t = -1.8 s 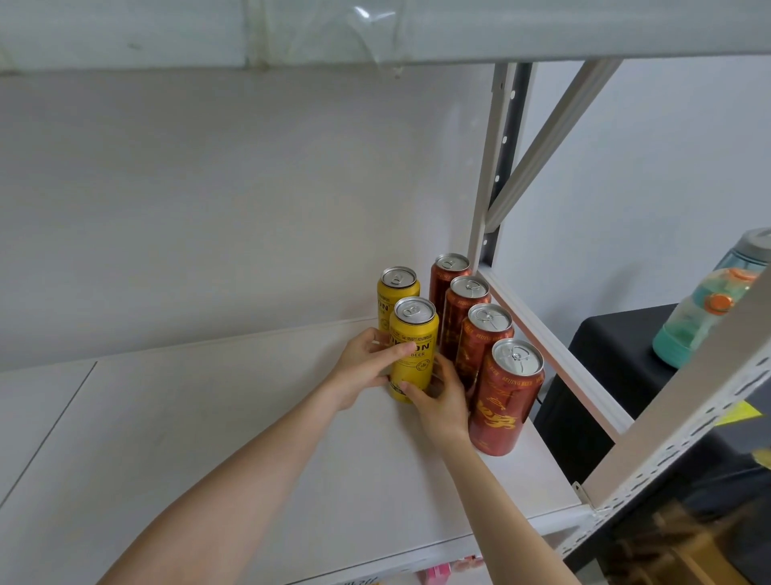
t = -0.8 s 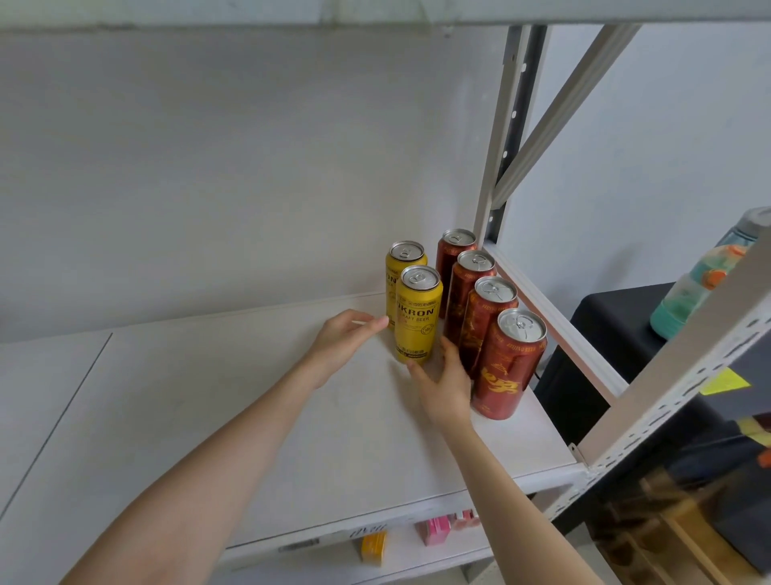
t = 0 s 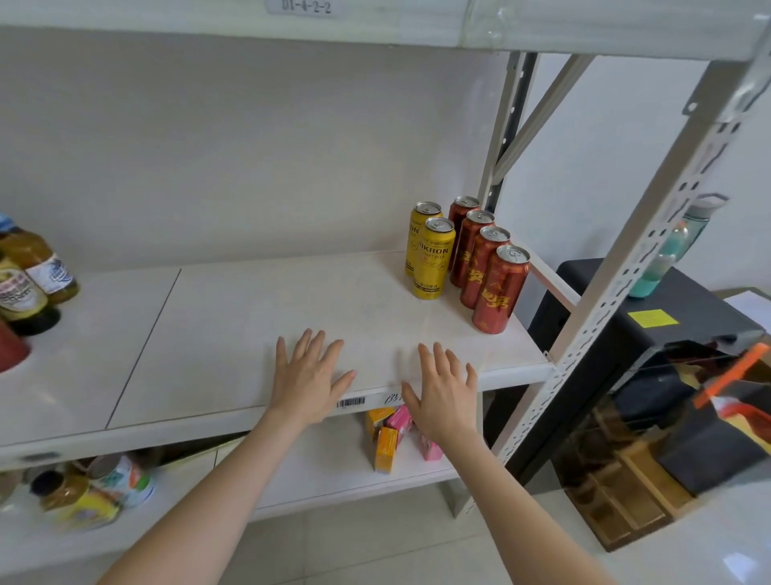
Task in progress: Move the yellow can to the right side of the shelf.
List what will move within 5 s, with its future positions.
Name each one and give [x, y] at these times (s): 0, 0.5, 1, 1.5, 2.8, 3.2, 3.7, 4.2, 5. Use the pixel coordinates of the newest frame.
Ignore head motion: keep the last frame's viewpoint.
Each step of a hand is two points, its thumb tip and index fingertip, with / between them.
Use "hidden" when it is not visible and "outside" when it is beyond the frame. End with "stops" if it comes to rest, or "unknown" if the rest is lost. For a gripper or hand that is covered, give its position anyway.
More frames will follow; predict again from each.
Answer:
red can: [10, 347] [10, 347] [10, 347] [10, 347] [3, 319] outside outside outside [39, 407]
left hand: [350, 370]/[337, 342] [276, 491]/[261, 441] outside/[44, 567] outside outside outside outside outside outside
right hand: [403, 378]/[424, 342] [359, 481]/[379, 425] outside/[202, 501] outside outside/[10, 317] outside outside outside outside/[24, 395]

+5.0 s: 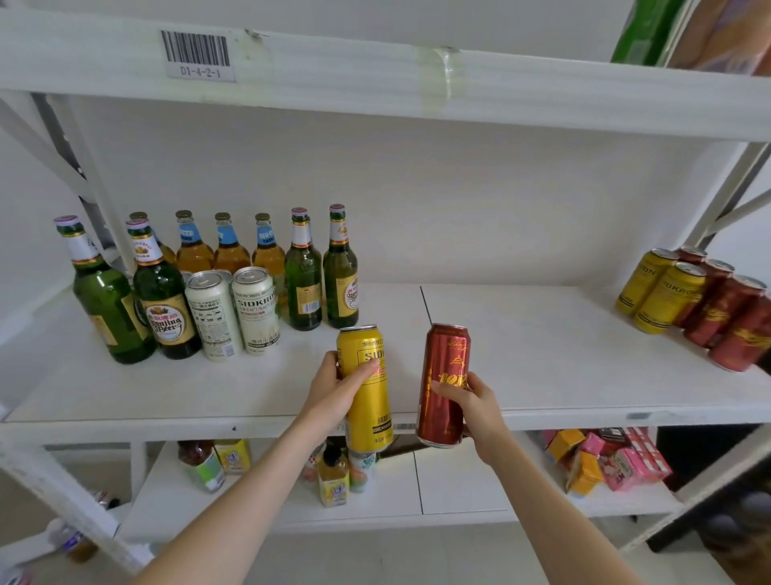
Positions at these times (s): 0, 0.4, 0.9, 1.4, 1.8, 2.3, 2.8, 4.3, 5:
yellow can: [365, 388] [460, 420] [549, 393] [657, 389] outside outside [732, 331] [690, 316] [690, 316]
red can: [443, 385] [539, 413] [629, 396] [724, 394] outside outside outside [768, 359] outside
left hand: [378, 356]/[359, 351] [472, 386]/[447, 380] [567, 368]/[531, 353] [673, 365]/[632, 354] outside/[747, 374] outside/[741, 342] [738, 329]/[703, 312] [688, 346]/[662, 323] [675, 357]/[642, 334]
right hand: [431, 388]/[440, 373] [525, 419]/[531, 399] [615, 400]/[616, 385] [712, 395]/[708, 382] outside outside outside [769, 383]/[768, 357] outside

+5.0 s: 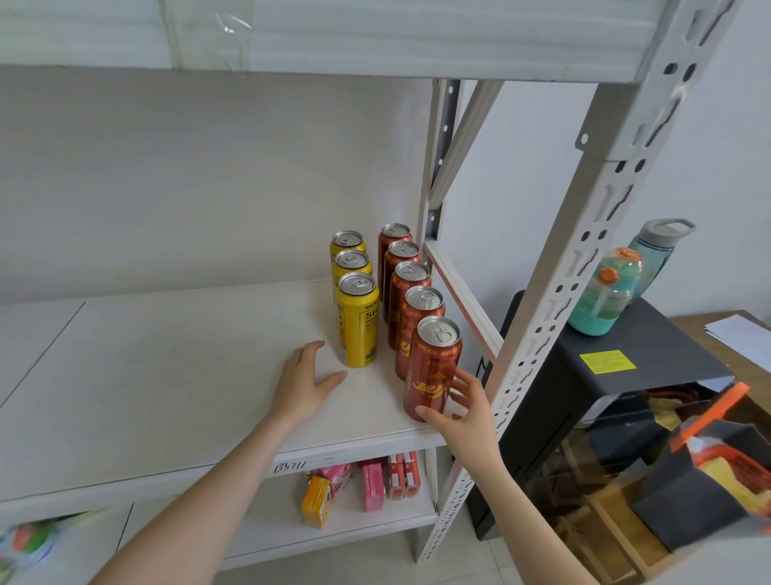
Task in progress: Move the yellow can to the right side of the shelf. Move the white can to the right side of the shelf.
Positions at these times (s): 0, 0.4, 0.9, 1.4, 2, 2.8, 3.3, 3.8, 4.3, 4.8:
left hand: [342, 373]/[320, 345] [328, 415]/[310, 377] [267, 559]/[257, 490] outside outside outside outside outside outside outside
right hand: [415, 405]/[448, 369] [411, 452]/[454, 400] [350, 565]/[383, 483] outside/[178, 567] outside outside outside outside outside outside

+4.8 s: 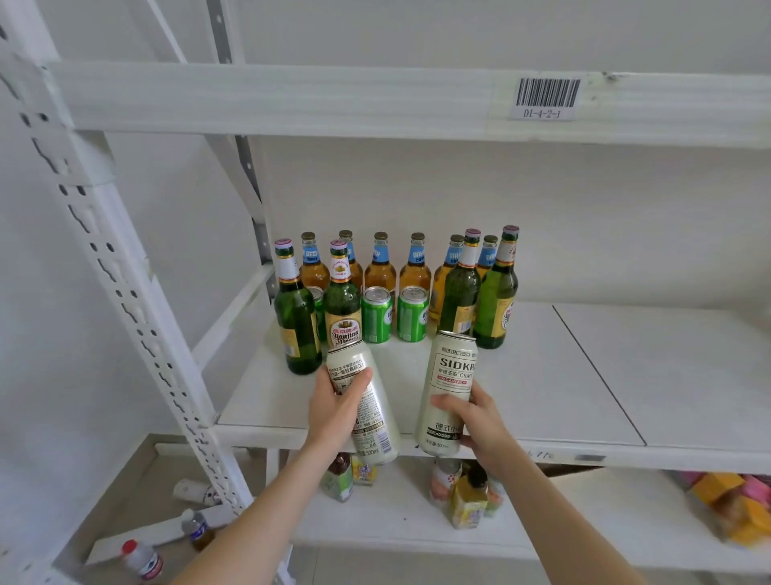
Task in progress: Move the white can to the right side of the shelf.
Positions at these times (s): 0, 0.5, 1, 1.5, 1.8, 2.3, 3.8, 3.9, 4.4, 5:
white can: [363, 403] [402, 430] [536, 465] [672, 439] [731, 398] outside outside outside outside outside
white can: [447, 393] [495, 434] [672, 481] outside outside outside outside outside outside outside
left hand: [369, 372]/[351, 361] [412, 395]/[392, 385] [552, 425]/[519, 413] [696, 404]/[653, 389] [762, 370]/[714, 360] outside outside/[759, 300] outside/[760, 301] outside outside
right hand: [431, 401]/[438, 380] [475, 435]/[481, 415] [617, 470]/[619, 444] [748, 460]/[750, 438] outside outside outside [770, 323]/outside outside outside

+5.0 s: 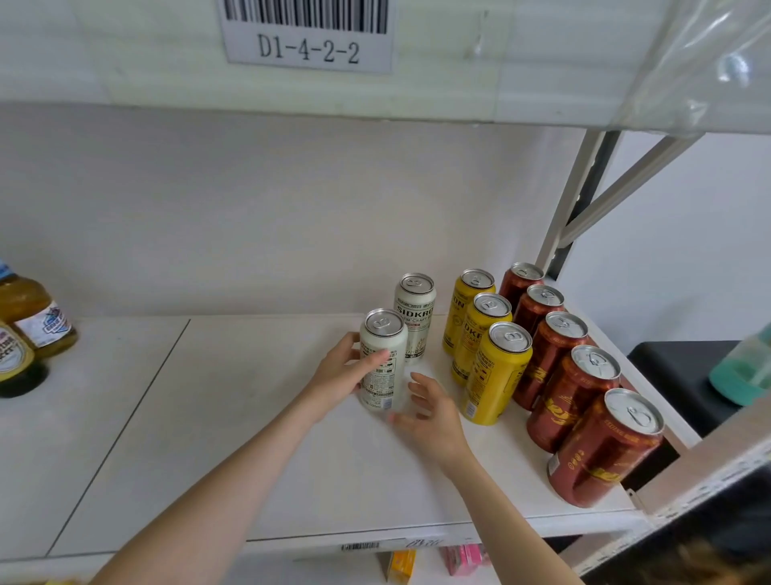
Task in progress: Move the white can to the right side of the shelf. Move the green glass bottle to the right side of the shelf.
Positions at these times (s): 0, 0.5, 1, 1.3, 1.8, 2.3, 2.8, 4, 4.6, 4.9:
white can: [382, 359] [419, 367] [419, 350] stops
left hand: [390, 351]/[379, 343] [429, 360]/[417, 351] [427, 342]/[411, 338] [425, 338]/[410, 335] [416, 341]/[404, 336] [353, 409]/[337, 374] [304, 519]/[294, 462] outside outside outside
right hand: [384, 413]/[409, 375] [410, 406]/[426, 372] [409, 385]/[427, 356] [408, 382]/[428, 349] [409, 389]/[440, 360] [403, 433]/[431, 383] [381, 530]/[401, 459] outside outside outside

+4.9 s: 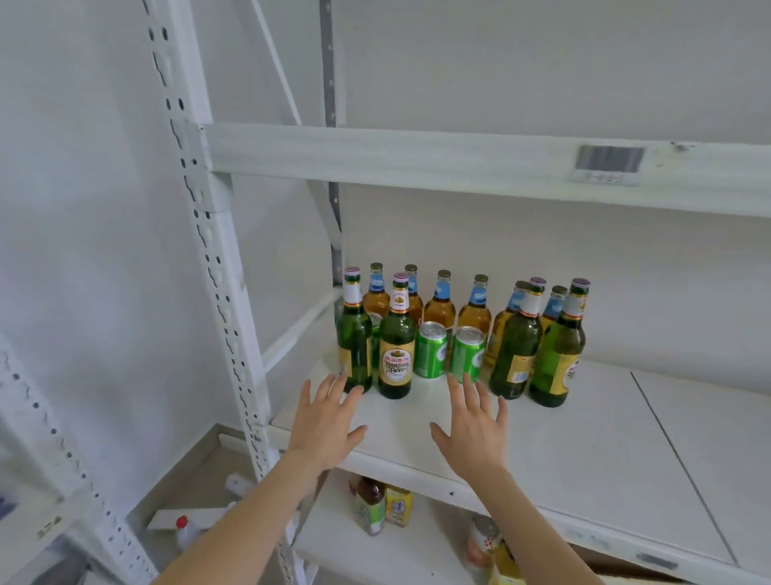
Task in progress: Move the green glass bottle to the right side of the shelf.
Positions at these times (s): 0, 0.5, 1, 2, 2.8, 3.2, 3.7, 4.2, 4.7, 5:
green glass bottle: [354, 339] [354, 339] [357, 341] [335, 400] [465, 490] [594, 528] [745, 514] outside outside outside
green glass bottle: [396, 345] [396, 345] [399, 343] [411, 402] [594, 531] outside outside outside outside outside
left hand: [367, 420]/[359, 382] [356, 359]/[341, 330] [371, 359]/[366, 336] [349, 402]/[344, 392] [493, 493]/[474, 474] [629, 530]/[592, 508] outside/[738, 496] outside outside outside
right hand: [431, 415]/[454, 371] [390, 370]/[421, 340] [384, 365]/[405, 338] [395, 404]/[415, 391] [568, 520]/[587, 505] [719, 576]/[732, 555] outside outside outside outside

